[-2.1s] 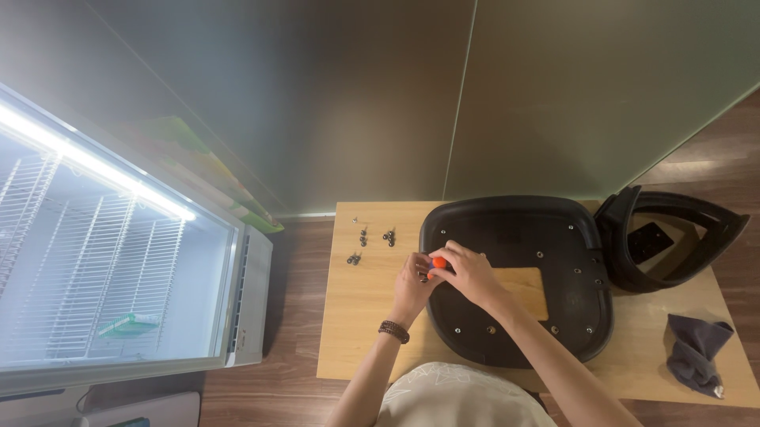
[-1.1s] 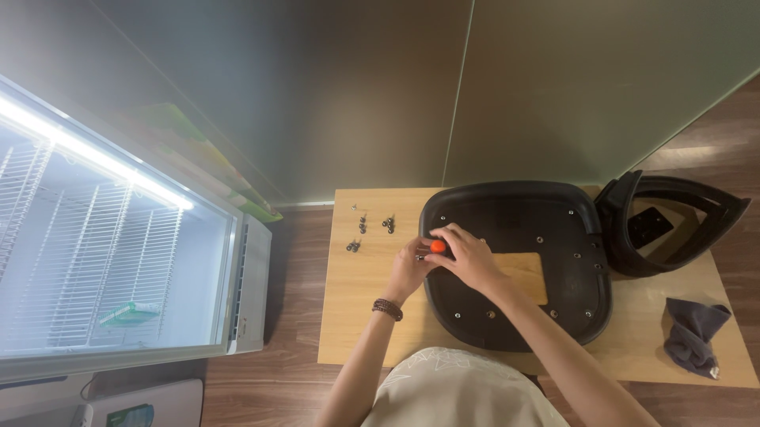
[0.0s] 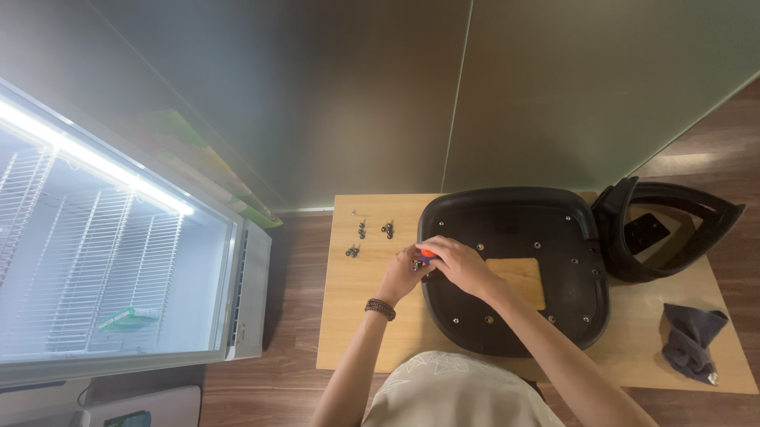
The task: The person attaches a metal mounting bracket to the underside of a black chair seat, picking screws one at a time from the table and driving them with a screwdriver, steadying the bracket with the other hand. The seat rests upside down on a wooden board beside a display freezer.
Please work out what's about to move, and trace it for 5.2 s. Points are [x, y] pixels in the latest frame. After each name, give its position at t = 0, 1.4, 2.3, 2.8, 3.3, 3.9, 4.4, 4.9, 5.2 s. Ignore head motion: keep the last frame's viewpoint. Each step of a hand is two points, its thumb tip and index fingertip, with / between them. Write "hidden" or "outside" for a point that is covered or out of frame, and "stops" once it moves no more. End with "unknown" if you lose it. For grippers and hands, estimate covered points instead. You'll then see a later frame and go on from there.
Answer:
left hand: [433, 265]/[424, 249] [431, 259]/[421, 232] [430, 263]/[422, 233] [430, 263]/[422, 240] [432, 263]/[423, 250] [438, 262]/[425, 249] [436, 264]/[428, 247] [438, 265]/[429, 246] [441, 268]/[427, 240]

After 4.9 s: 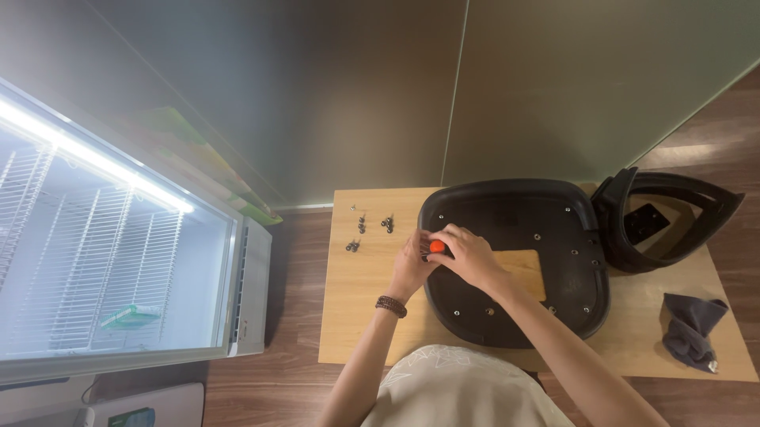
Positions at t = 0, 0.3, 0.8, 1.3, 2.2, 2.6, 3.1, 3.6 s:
left hand: [440, 257]/[430, 238] [443, 260]/[429, 232] [440, 258]/[430, 230] [437, 259]/[427, 230] [436, 261]/[431, 245] [436, 262]/[431, 232] [439, 266]/[431, 227] [451, 296]/[431, 288]

